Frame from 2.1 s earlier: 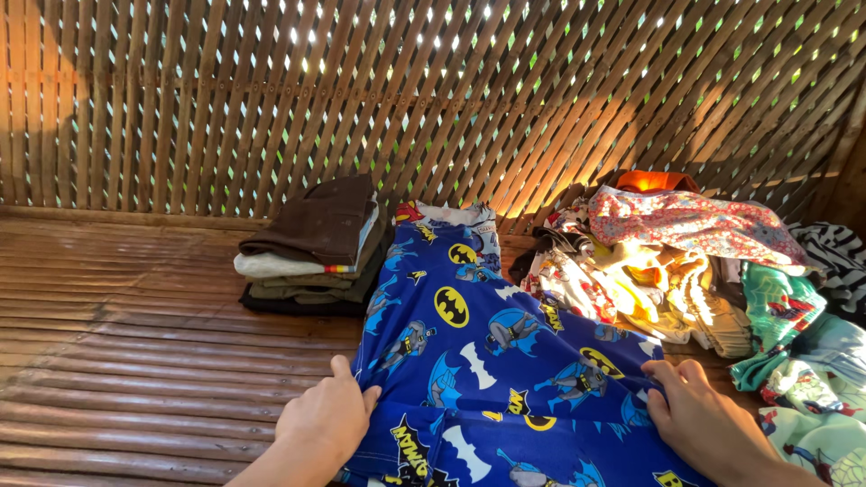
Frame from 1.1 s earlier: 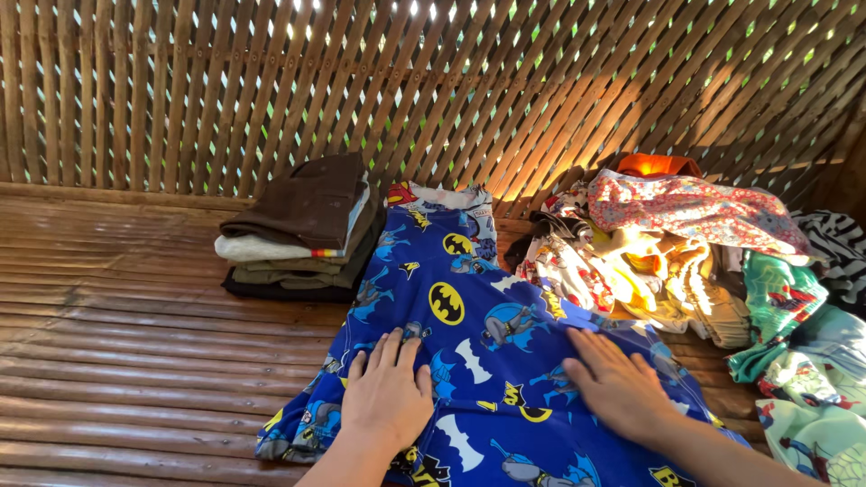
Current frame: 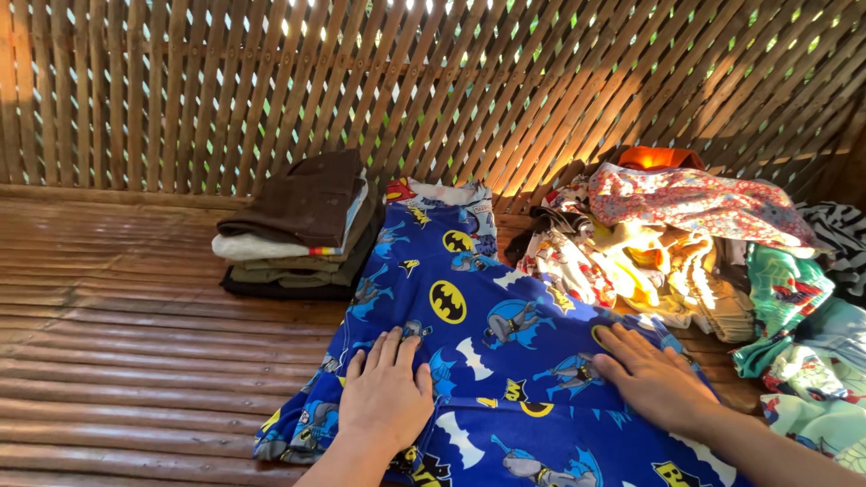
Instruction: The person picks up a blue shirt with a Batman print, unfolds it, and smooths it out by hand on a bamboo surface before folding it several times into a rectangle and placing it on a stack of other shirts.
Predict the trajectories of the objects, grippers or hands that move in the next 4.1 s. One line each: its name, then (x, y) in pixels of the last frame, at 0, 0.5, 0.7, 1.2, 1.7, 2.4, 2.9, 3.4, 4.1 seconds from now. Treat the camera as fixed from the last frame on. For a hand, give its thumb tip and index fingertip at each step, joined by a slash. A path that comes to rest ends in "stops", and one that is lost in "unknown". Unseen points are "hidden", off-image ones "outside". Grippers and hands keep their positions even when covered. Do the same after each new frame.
blue Batman print shirt: (494, 363) (509, 367) (509, 368) (504, 365) (507, 363) (505, 394) (481, 401) (492, 403) (502, 405)
left hand: (422, 370)/(408, 337) (400, 293)/(374, 269) (393, 270)/(353, 257) (390, 233)/(373, 241) (380, 226)/(378, 239) (336, 322)/(341, 318) (364, 320)/(369, 327) (372, 328)/(377, 326) (365, 317)/(349, 312)
right hand: (598, 360)/(600, 329) (644, 319)/(653, 304) (637, 326)/(658, 299) (614, 327)/(616, 326) (639, 300)/(641, 290) (686, 355)/(675, 351) (457, 345)/(448, 339) (433, 357)/(414, 349) (483, 346)/(472, 334)

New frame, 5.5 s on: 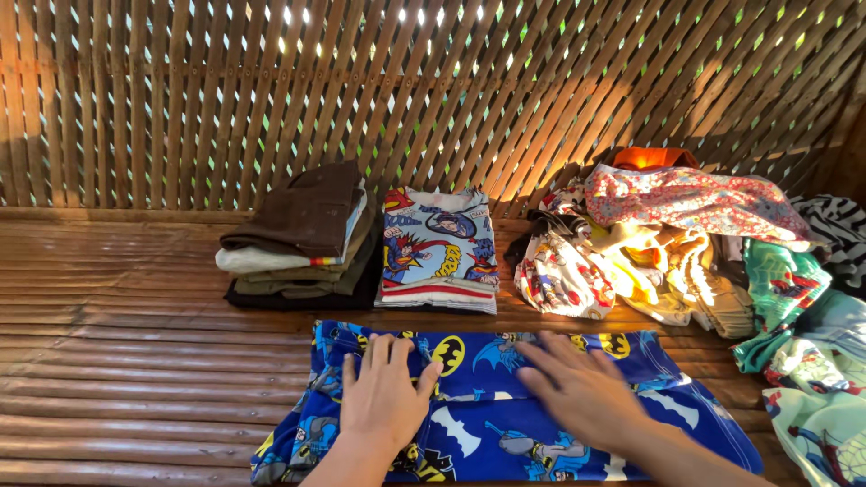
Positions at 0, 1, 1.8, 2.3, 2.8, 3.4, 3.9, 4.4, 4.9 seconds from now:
right hand: (527, 374)/(524, 343) (540, 380)/(538, 347) (526, 377)/(528, 342) (504, 354)/(512, 326) (597, 358)/(589, 330) (482, 388)/(487, 352) (642, 329)/(640, 313) (650, 326)/(649, 324) (540, 344)/(544, 328)

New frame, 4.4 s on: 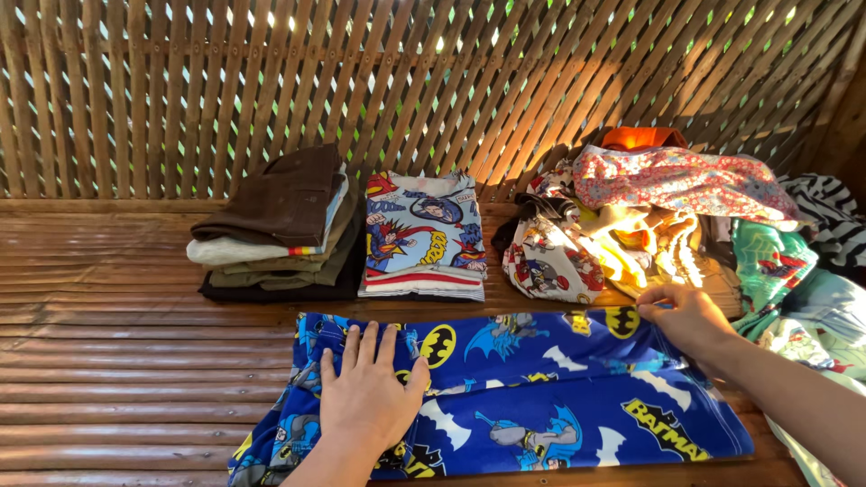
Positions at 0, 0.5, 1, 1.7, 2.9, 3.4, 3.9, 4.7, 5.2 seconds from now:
blue Batman print shirt: (487, 394) (485, 397) (486, 398) (512, 383) (491, 394) stops
left hand: (422, 363)/(385, 324) (425, 364)/(388, 324) (427, 369)/(392, 326) (446, 361)/(406, 325) (446, 351)/(451, 359) (426, 318)/(420, 300) (468, 360)/(450, 328) (445, 367)/(431, 333) (518, 370)/(492, 339)
right hand: (640, 311)/(639, 310) (531, 332)/(535, 316) (603, 369)/(604, 334) (665, 302)/(652, 319) (508, 356)/(498, 328) (513, 352)/(507, 325) (520, 358)/(516, 324) (516, 369)/(508, 335) (526, 367)/(518, 331)

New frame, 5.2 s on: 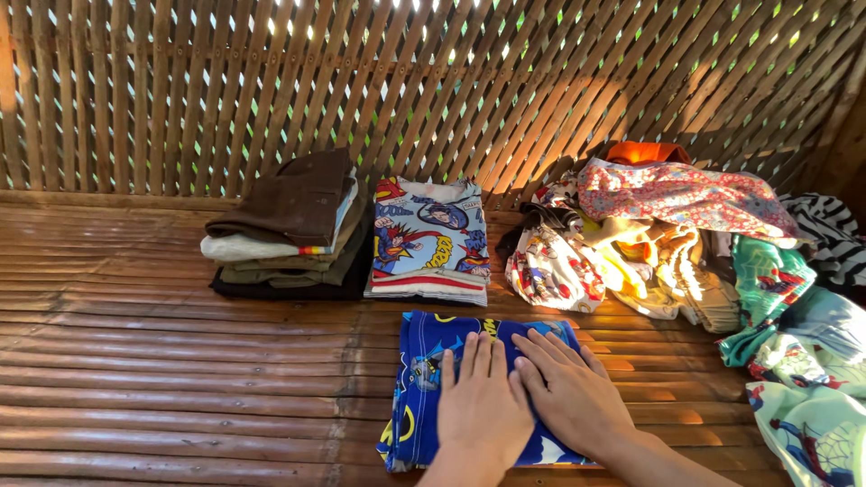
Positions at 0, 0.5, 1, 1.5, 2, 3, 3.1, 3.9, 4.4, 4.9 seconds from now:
left hand: (516, 369)/(491, 339) (449, 362)/(428, 326) (500, 376)/(485, 337) (496, 362)/(475, 322) (445, 368)/(435, 333) (456, 360)/(444, 326) (470, 383)/(461, 338) (482, 364)/(468, 327) (436, 359)/(428, 323) (497, 377)/(487, 338)
right hand: (524, 367)/(518, 332) (521, 362)/(518, 331) (522, 365)/(519, 333) (525, 366)/(521, 334) (536, 379)/(533, 341) (538, 352)/(551, 332) (508, 347)/(513, 324) (504, 351)/(508, 324) (536, 364)/(535, 334) (505, 364)/(498, 333)

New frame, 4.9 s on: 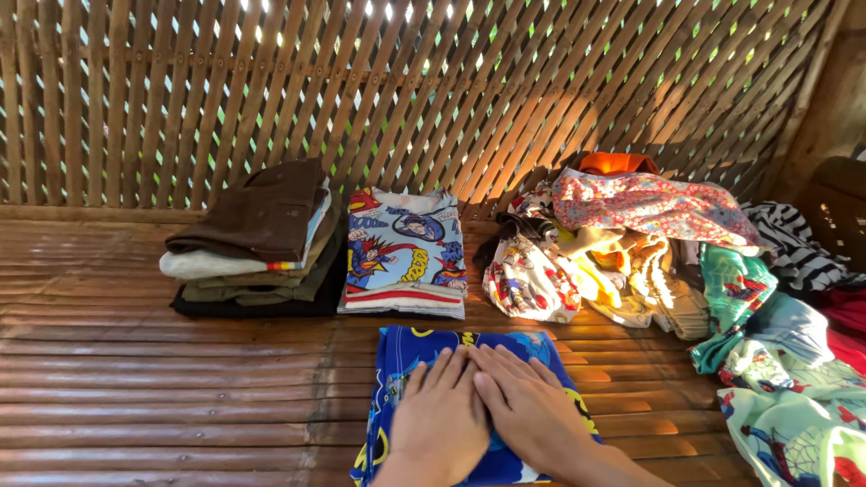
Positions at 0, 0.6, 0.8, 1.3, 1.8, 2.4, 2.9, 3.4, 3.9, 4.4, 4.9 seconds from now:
left hand: (476, 392)/(465, 352) (470, 389)/(449, 348) (455, 395)/(443, 355) (452, 377)/(437, 331) (402, 376)/(391, 337) (442, 355)/(439, 327) (447, 365)/(429, 329) (444, 381)/(434, 346) (464, 380)/(450, 343) (405, 386)/(400, 352) (401, 391)/(397, 353)
right hand: (484, 379)/(476, 346) (478, 362)/(478, 338) (482, 388)/(478, 351) (480, 370)/(481, 341) (532, 367)/(526, 339) (465, 359)/(464, 330) (499, 347)/(510, 321) (509, 384)/(510, 349) (481, 379)/(476, 338) (520, 388)/(513, 349) (427, 411)/(423, 367)

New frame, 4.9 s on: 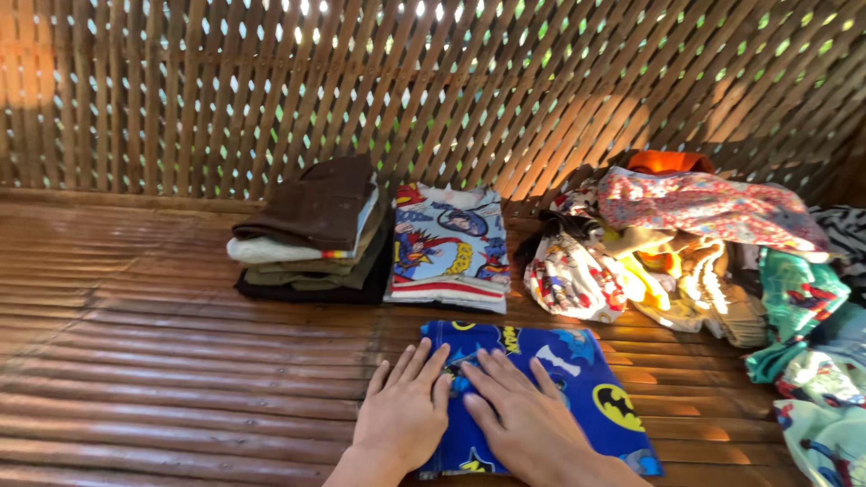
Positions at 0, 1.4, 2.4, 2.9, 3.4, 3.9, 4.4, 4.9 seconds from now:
blue Batman print shirt: (521, 399) (534, 301) (527, 364) (512, 401) (516, 403) (520, 405) (520, 402) (519, 396)
left hand: (446, 380)/(441, 344) (531, 273)/(525, 276) (451, 264)/(433, 269) (517, 392)/(496, 344) (502, 380)/(477, 343) (503, 382)/(481, 344) (500, 379)/(482, 343) (508, 394)/(504, 354)
right hand: (472, 400)/(467, 359) (578, 272)/(556, 252) (599, 320)/(605, 313) (516, 367)/(506, 344) (528, 344)/(531, 324) (560, 357)/(570, 324) (534, 395)/(536, 354) (555, 366)/(558, 326)

